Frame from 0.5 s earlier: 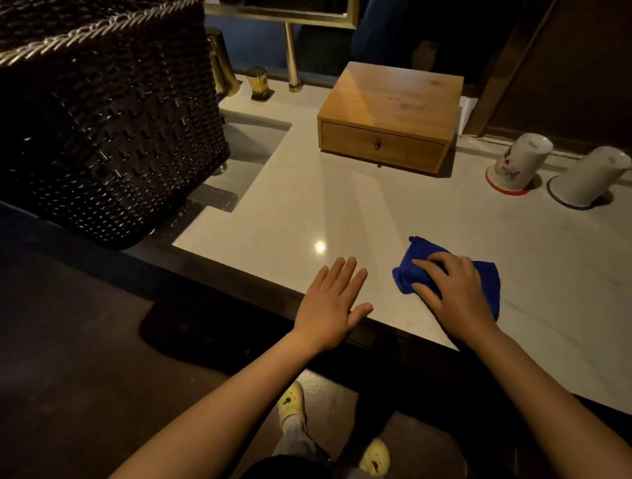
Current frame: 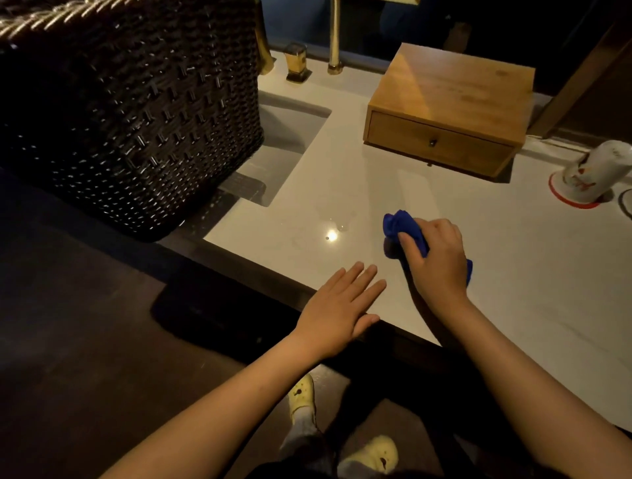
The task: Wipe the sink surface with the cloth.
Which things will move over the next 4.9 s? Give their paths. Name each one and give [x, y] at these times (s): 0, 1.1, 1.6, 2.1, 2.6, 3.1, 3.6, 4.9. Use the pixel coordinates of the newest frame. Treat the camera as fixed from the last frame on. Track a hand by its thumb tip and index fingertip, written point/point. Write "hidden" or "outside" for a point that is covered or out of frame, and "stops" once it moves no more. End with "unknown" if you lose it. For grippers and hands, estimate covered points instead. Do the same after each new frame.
blue cloth: [420, 242] [357, 235] [339, 203] [319, 174] [314, 161] [307, 219] [305, 168] [334, 227]
left hand: [378, 313]/[382, 276] [263, 223]/[250, 199] [263, 224]/[250, 198] [262, 222]/[250, 201] [261, 221]/[251, 201] [252, 224]/[241, 201] stops
right hand: [405, 234]/[408, 223] [331, 247]/[330, 226] [306, 220]/[305, 190] [286, 183]/[283, 171] [306, 152]/[299, 151] [291, 244]/[276, 224] [277, 172]/[279, 172] [315, 236]/[321, 208]

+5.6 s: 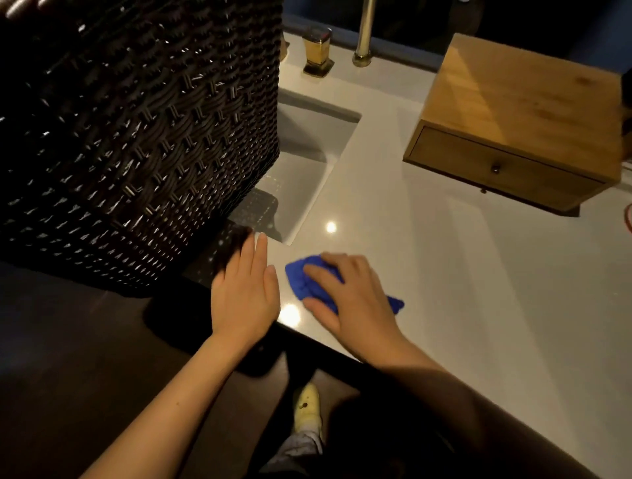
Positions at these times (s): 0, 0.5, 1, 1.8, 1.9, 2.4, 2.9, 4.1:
blue cloth: [331, 283] [447, 236] [321, 311] [475, 400] [495, 390] [493, 294] [400, 299] outside
left hand: [271, 268]/[260, 236] [268, 277]/[255, 243] [266, 278]/[255, 244] [395, 321]/[388, 280] [389, 316]/[381, 277] [315, 285]/[297, 252] [313, 285]/[296, 250] [451, 342]/[437, 300]
right hand: [308, 300]/[310, 269] [428, 238]/[441, 217] [301, 325]/[302, 290] [481, 432]/[456, 401] [509, 407]/[499, 380] [451, 291]/[467, 253] [357, 320]/[366, 268] outside

